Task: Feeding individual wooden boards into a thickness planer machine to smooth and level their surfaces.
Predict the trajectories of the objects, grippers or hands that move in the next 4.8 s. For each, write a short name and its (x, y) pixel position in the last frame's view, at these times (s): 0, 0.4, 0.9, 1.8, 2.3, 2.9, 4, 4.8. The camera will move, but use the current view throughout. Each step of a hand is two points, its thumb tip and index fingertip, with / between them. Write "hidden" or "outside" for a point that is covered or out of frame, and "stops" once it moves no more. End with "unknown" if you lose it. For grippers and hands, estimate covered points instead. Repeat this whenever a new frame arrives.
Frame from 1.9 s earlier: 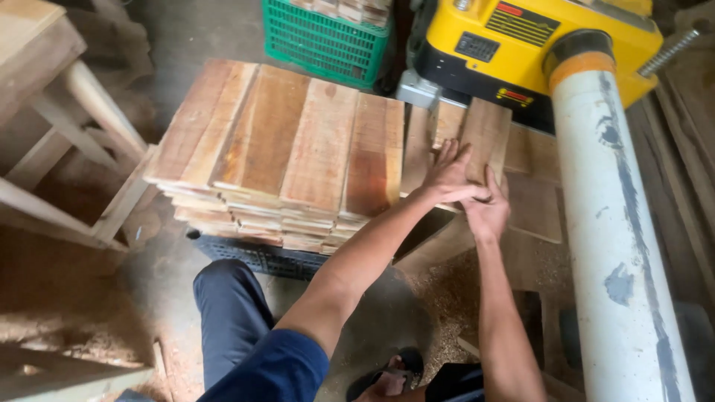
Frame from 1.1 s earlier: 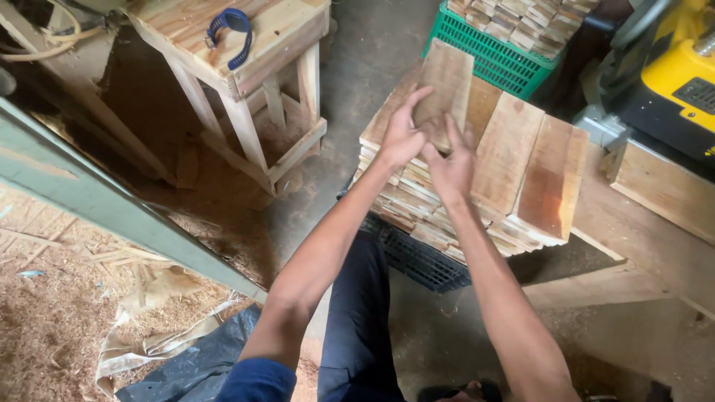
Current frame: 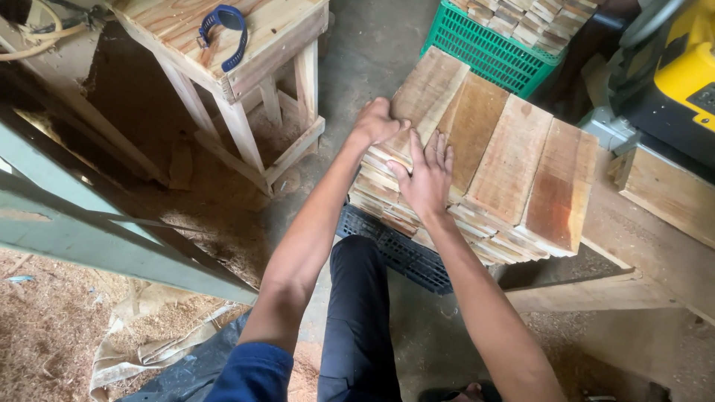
short tan wooden board: hidden hidden hidden hidden (713, 177) (713, 177) (702, 196) (683, 211)
left hand: (407, 123)/(391, 113) (403, 121)/(394, 104) (408, 126)/(396, 106) (400, 125)/(384, 110) (559, 189)/(564, 162) (689, 219)/(663, 169) (689, 236)/(675, 183) (662, 258)/(651, 199)
right hand: (386, 165)/(414, 132) (386, 165)/(410, 131) (391, 164)/(412, 134) (408, 188)/(427, 150) (624, 213)/(653, 204) (672, 215)/outside (668, 226)/(711, 205) (635, 242)/(689, 228)

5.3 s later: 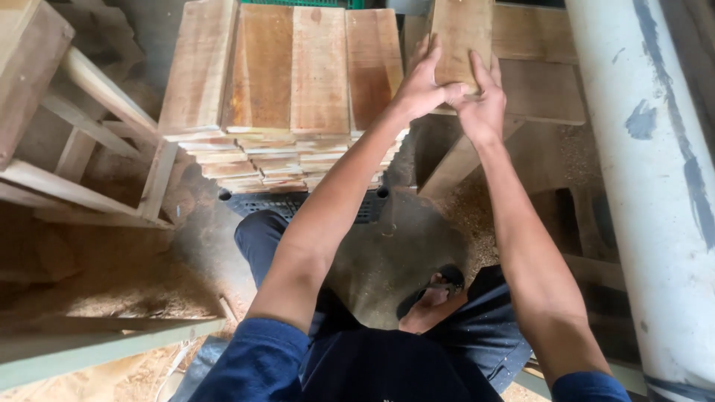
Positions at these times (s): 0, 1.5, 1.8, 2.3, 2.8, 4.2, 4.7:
short tan wooden board: (461, 40) (257, 64) stops
yellow board with reddish streaks: hidden hidden hidden outside outside (508, 11) (497, 33)
left hand: (470, 87)/(437, 35) (221, 90)/(182, 93) (219, 88)/(178, 92) (269, 102)/(253, 90) (426, 101)/(413, 83) (510, 65)/(502, 17) (493, 91)/(489, 51)
right hand: (449, 94)/(473, 52) (263, 119)/(272, 88) (263, 124)/(273, 88) (291, 122)/(302, 89) (454, 76)/(469, 68) (488, 59)/(520, 15) (479, 92)/(508, 54)

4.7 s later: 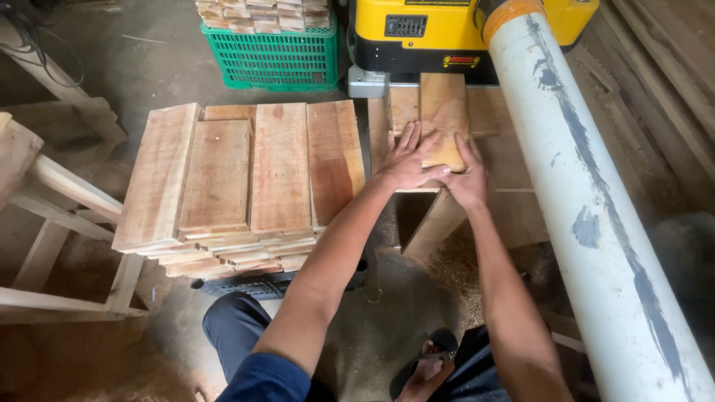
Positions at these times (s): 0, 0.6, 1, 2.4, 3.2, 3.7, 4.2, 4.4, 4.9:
yellow board with reddish streaks: (444, 121) (396, 139) (294, 153) (273, 155) stops
left hand: (448, 171)/(440, 134) (410, 190)/(390, 148) (314, 201)/(275, 162) (329, 202)/(313, 199) (437, 152)/(422, 116) (447, 109)/(415, 94) (449, 97)/(418, 78) (453, 101)/(419, 76) (463, 108)/(427, 75)
right hand: (435, 172)/(458, 136) (391, 198)/(410, 167) (302, 212)/(311, 178) (360, 188)/(376, 164) (453, 139)/(472, 127) (445, 110)/(479, 90) (442, 104)/(486, 69) (445, 101)/(482, 67) (452, 109)/(473, 73)

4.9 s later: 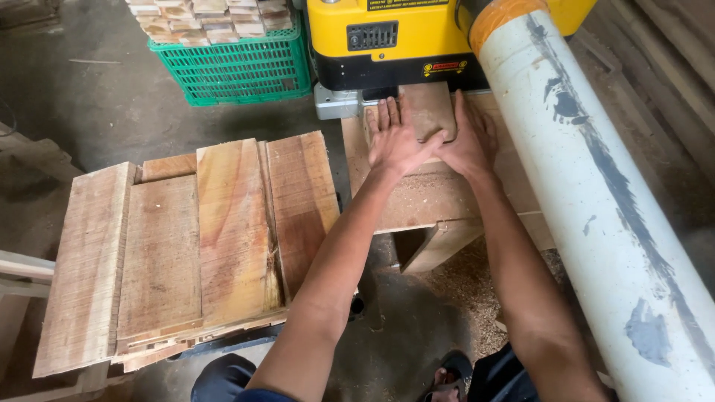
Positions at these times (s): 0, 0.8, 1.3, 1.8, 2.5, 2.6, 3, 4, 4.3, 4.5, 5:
greyish-pink wooden board: (427, 112) (420, 151) (396, 186) (292, 229) (285, 245) (285, 243) (294, 228) (301, 213) stops
dark brown board with pale edges: hidden hidden hidden (401, 214) (401, 214) (401, 214) (401, 214) (440, 112) (437, 112) (433, 117) (436, 130)
left hand: (449, 137)/(402, 97) (436, 186)/(404, 145) (412, 206)/(400, 181) (317, 257)/(304, 234) (327, 301)/(289, 255) (328, 303)/(289, 256) (352, 289)/(338, 251) (460, 156)/(412, 108) (462, 160)/(421, 103) (458, 170)/(427, 109) (432, 175)/(423, 128)
right hand: (436, 137)/(457, 90) (421, 189)/(432, 144) (403, 243)/(416, 198) (332, 288)/(317, 243) (312, 318)/(308, 271) (314, 316)/(305, 269) (333, 324)/(339, 241) (435, 146)/(482, 99) (424, 148)/(459, 90) (424, 140)/(451, 92) (423, 166)/(451, 124)

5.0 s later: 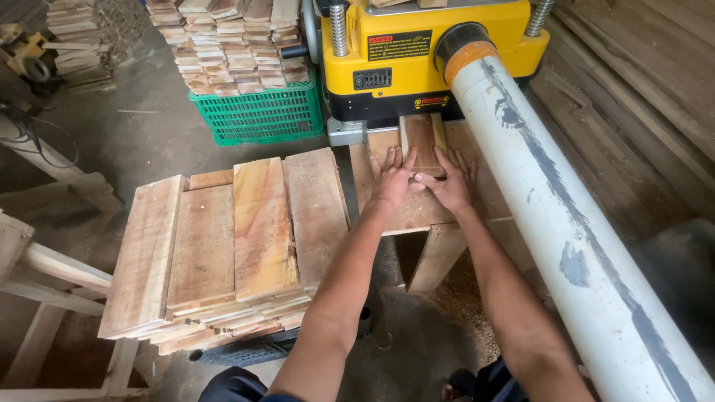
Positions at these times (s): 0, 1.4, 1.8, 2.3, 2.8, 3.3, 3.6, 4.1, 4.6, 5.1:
dark brown board with pale edges: (423, 145) (230, 219) (132, 242) (144, 237) (140, 243) (134, 245) stops
left hand: (424, 186)/(415, 148) (237, 262)/(210, 234) (128, 278)/(104, 256) (131, 271)/(133, 265) (109, 281)/(118, 268) (204, 256)/(181, 234) (371, 220)/(363, 192) (428, 168)/(409, 155) (421, 148)/(404, 139) (421, 149)/(405, 134)
right hand: (414, 174)/(436, 141) (259, 265)/(262, 242) (156, 299)/(144, 267) (156, 316)/(136, 295) (159, 320)/(134, 306) (276, 261)/(267, 238) (414, 186)/(429, 167) (426, 161)/(442, 142) (417, 154)/(447, 127) (420, 158)/(453, 125)

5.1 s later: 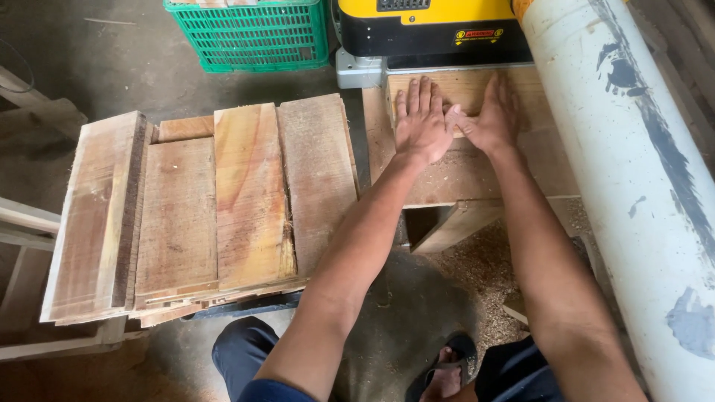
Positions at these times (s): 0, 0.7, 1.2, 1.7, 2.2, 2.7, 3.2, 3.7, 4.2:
orange-brown wooden board: hidden hidden hidden (462, 80) (468, 83) (465, 91) (454, 112) (445, 151) (298, 214)
left hand: (456, 105)/(435, 82) (464, 108)/(437, 82) (464, 106)/(436, 81) (463, 105)/(435, 81) (460, 101)/(437, 77) (473, 114)/(439, 78) (460, 152)/(427, 115) (448, 198)/(415, 154) (303, 261)/(274, 203)
right hand: (451, 115)/(498, 72) (452, 107)/(494, 72) (449, 105)/(494, 72) (446, 108)/(499, 73) (456, 112)/(505, 62) (452, 122)/(486, 90) (436, 167)/(478, 127) (420, 218)/(468, 183) (299, 311)/(324, 230)

